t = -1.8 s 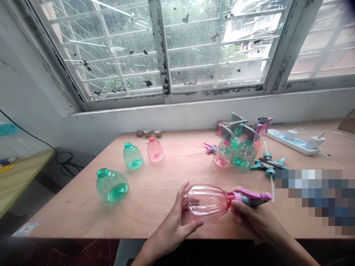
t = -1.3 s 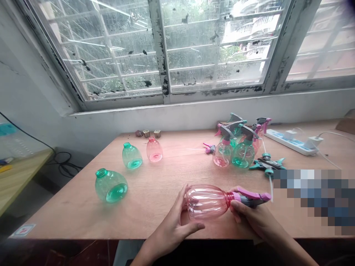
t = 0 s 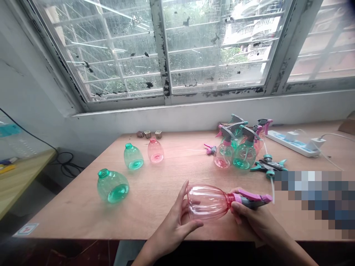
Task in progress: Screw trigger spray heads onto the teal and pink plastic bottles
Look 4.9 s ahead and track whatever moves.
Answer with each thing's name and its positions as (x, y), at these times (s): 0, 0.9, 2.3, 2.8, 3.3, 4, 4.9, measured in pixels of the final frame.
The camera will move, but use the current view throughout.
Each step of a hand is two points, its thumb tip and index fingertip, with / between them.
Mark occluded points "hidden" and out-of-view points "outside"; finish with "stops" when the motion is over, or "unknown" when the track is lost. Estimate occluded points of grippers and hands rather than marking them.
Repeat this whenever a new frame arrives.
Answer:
left hand: (202, 224)/(187, 182) (203, 225)/(187, 186) (204, 232)/(189, 185) stops

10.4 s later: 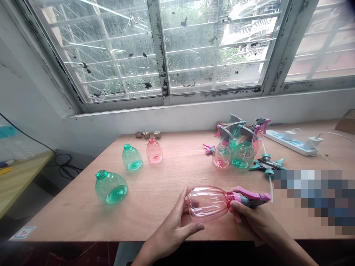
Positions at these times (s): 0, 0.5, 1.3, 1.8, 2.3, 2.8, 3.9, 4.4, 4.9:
right hand: (230, 200)/(230, 204) (231, 198)/(232, 205) (232, 197)/(230, 201) (232, 197)/(231, 203) (231, 197)/(229, 201) (232, 198)/(230, 202) (232, 198)/(234, 209) (231, 198)/(237, 216) (231, 198)/(236, 213)

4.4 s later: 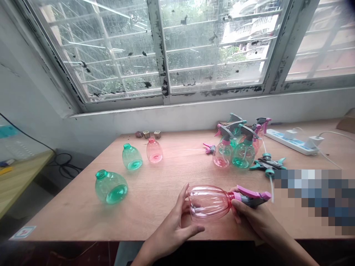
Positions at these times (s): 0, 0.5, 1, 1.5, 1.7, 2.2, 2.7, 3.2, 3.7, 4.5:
right hand: (231, 198)/(238, 215) (231, 198)/(236, 213) (230, 198)/(236, 213) (231, 198)/(236, 213) (230, 198)/(237, 214) (231, 198)/(237, 214) (231, 198)/(237, 214) (231, 198)/(236, 211) (232, 197)/(230, 199) (232, 197)/(232, 204)

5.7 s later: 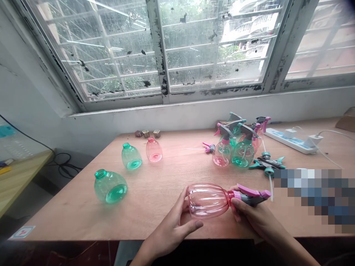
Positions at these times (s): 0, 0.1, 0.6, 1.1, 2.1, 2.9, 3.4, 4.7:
right hand: (232, 196)/(231, 203) (231, 196)/(230, 202) (231, 196)/(232, 204) (231, 196)/(232, 203) (231, 197)/(235, 211) (231, 197)/(237, 212) (231, 196)/(235, 207) (231, 197)/(230, 204)

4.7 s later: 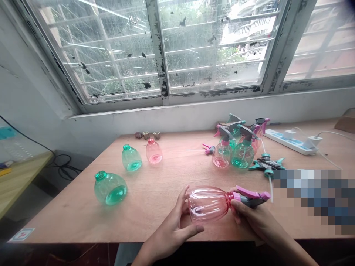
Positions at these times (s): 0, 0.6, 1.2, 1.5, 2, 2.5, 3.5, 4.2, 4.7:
left hand: (202, 230)/(188, 186) (202, 229)/(187, 187) (202, 231)/(188, 187) (202, 228)/(188, 185) (202, 230)/(188, 186) (201, 229)/(187, 185) (200, 224)/(187, 185) (198, 218)/(189, 185) (200, 226)/(187, 184)
right hand: (231, 198)/(230, 206) (230, 198)/(235, 213) (230, 198)/(232, 211) (230, 199)/(236, 215) (230, 198)/(235, 215) (230, 199)/(238, 216) (230, 200)/(232, 211) (232, 199)/(233, 212) (234, 197)/(234, 208)

